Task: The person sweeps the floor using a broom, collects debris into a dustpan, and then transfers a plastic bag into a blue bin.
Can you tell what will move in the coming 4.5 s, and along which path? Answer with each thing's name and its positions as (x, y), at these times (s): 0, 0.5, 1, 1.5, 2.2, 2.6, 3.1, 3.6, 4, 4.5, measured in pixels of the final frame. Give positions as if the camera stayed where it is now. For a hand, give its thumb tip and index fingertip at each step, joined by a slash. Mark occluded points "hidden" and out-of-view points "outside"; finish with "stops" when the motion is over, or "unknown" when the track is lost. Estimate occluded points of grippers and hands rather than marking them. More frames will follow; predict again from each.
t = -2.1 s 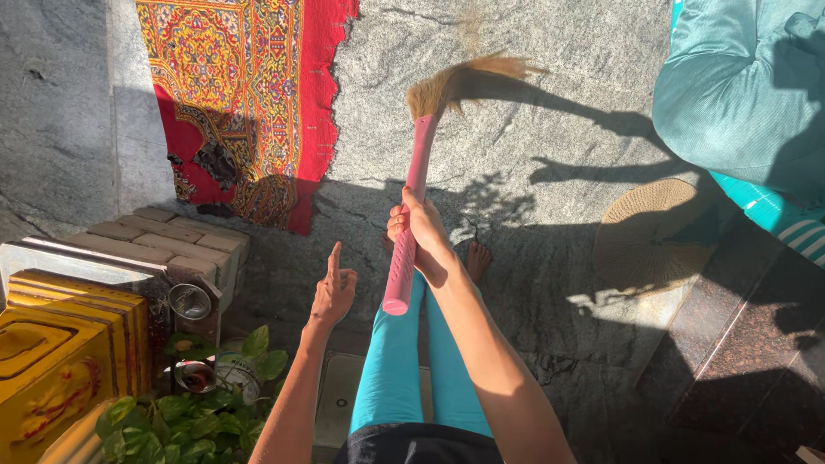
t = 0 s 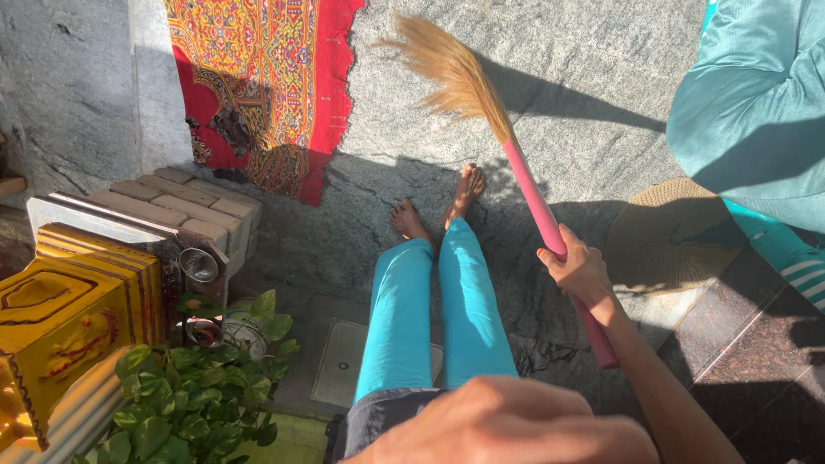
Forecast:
grass broom with pink handle: (520, 168) (468, 187) (514, 96) (495, 174) outside (612, 158) outside (552, 10) (577, 128) outside
right hand: (537, 256)/(551, 233) (543, 293)/(549, 241) (558, 177)/(569, 143) (572, 276)/(578, 229) (624, 131)/(659, 83) (581, 247)/(570, 255) (410, 46)/(423, 56) (480, 131)/(492, 134) (542, 147)/(546, 157) (472, 39)/(486, 40)

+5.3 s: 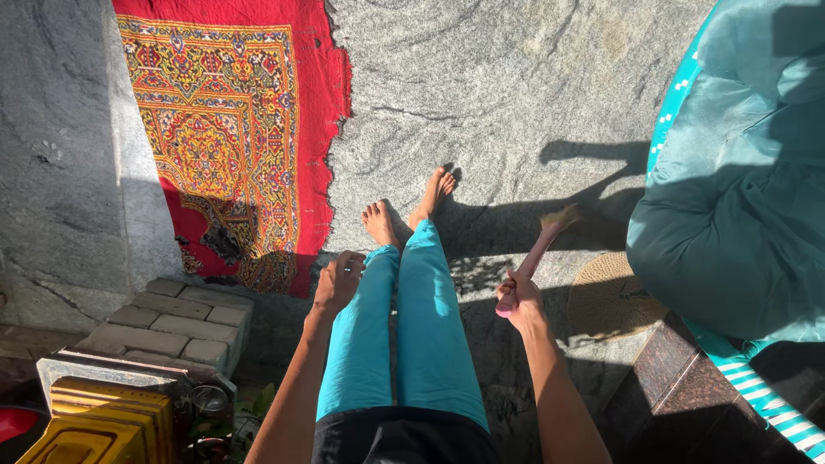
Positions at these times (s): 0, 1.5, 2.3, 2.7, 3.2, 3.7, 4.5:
grass broom with pink handle: (541, 245) (614, 96) (577, 185) (622, 135) outside outside outside
left hand: (359, 264)/(365, 262) (430, 213)/(432, 212) (452, 172)/(455, 173) (448, 135)/(451, 138) (431, 112)/(434, 118) (424, 84)/(428, 92) (396, 86)/(404, 91)
right hand: (508, 269)/(512, 276) (548, 171)/(550, 180) (528, 196)/(520, 208) (577, 150)/(574, 152) (588, 77)/(602, 75) (556, 113)/(566, 116) (520, 47)/(537, 53)

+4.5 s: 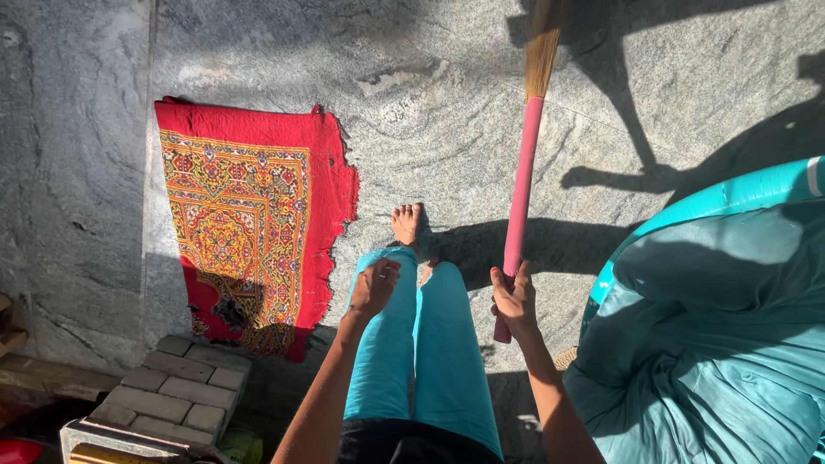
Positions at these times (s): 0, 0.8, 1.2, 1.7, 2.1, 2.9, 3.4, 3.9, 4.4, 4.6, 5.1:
grass broom with pink handle: (532, 119) (461, 105) (479, 246) (314, 184) (204, 176) (459, 175) (292, 123) (218, 174) (132, 213) (174, 183) outside
left hand: (391, 269)/(398, 267) (401, 272)/(404, 267) (387, 288)/(391, 283) (313, 312)/(318, 306) (303, 317)/(310, 308) (305, 322)/(312, 314) (297, 333)/(304, 325) (301, 334)/(308, 327) (309, 337)/(315, 329) (306, 337)/(312, 330) (341, 300)/(344, 292)
right hand: (491, 268)/(505, 270) (483, 271)/(500, 269) (465, 344)/(478, 347) (332, 306)/(350, 296) (300, 297)/(315, 289) (451, 249)/(458, 253) (353, 233)/(366, 215) (276, 317)/(295, 301) (216, 297)/(237, 284) (283, 304)/(299, 290) (481, 182)/(501, 171)

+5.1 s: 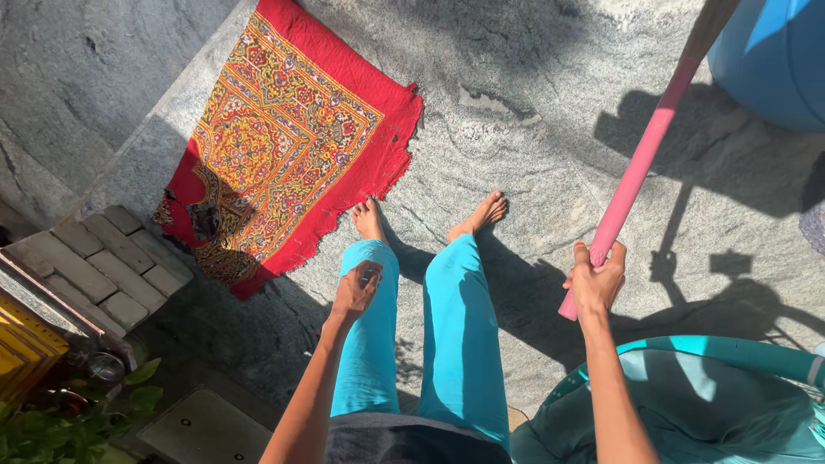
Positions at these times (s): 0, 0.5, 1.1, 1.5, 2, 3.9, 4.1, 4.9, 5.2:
grass broom with pink handle: (679, 84) (667, 78) (712, 79) (733, 55) outside hidden hidden hidden outside
left hand: (377, 274)/(379, 268) (479, 247)/(478, 240) (505, 232)/(503, 229) (533, 203)/(535, 196) (574, 116)/(575, 111) outside outside outside outside
right hand: (577, 244)/(595, 244) (645, 240)/(662, 227) (665, 250)/(667, 246) (677, 214)/(679, 213) outside unknown

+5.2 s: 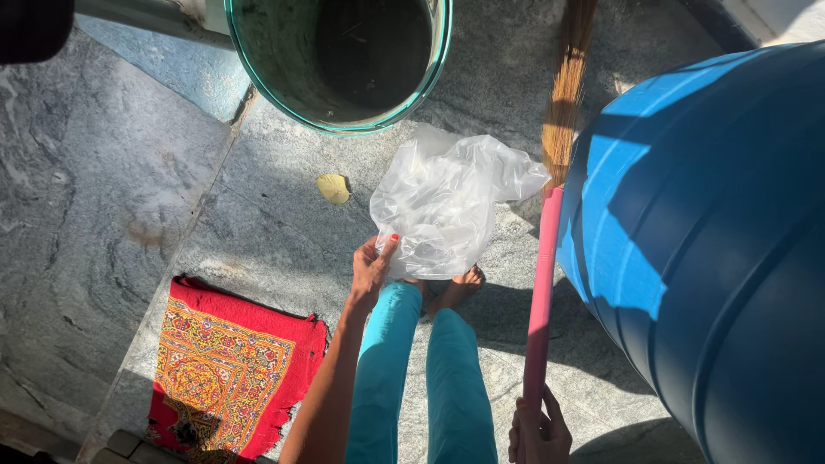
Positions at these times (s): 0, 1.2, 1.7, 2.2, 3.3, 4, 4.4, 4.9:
grass broom with pink handle: (552, 209) outside (625, 292) (608, 312) outside stops
clear plastic bag: (447, 202) (468, 221) (459, 247) (453, 256) (475, 275) (457, 239) (487, 284) (490, 280)
left hand: (394, 240)/(401, 238) (417, 308)/(423, 296) (416, 333)/(421, 323) (419, 337)/(424, 328) (396, 333)/(391, 310) (367, 333)/(368, 333) (374, 365)/(329, 322) (410, 351)/(414, 322)
right hand: (517, 396)/(532, 381) (509, 408)/(541, 368) (463, 368)/(498, 334) (454, 365)/(473, 338) (505, 322)/(495, 318) (607, 313)/(604, 314) (609, 327)/(598, 319) (662, 333)/(672, 256)

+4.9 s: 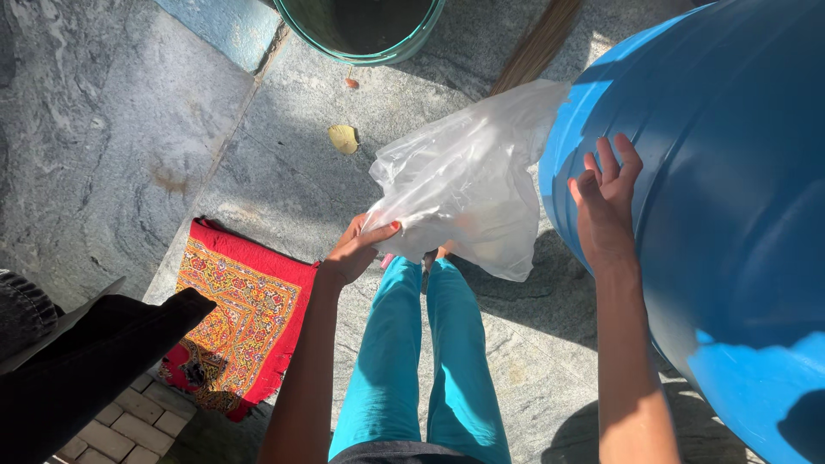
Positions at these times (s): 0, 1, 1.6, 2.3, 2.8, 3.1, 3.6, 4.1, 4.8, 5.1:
clear plastic bag: (467, 180) (470, 188) (491, 194) (461, 202) (443, 198) (474, 222) (554, 236) outside outside hidden
left hand: (395, 232)/(402, 221) (359, 215)/(328, 177) (397, 229)/(375, 216) (452, 256)/(434, 197) (443, 222)/(416, 181) (470, 258)/(455, 211) (529, 331)/(487, 202) outside outside unknown
right hand: (587, 180)/(609, 143) (561, 187)/(593, 129) (529, 208)/(547, 175) (473, 236)/(491, 181) (458, 248)/(479, 218) (492, 267)/(543, 235) outside outside unknown

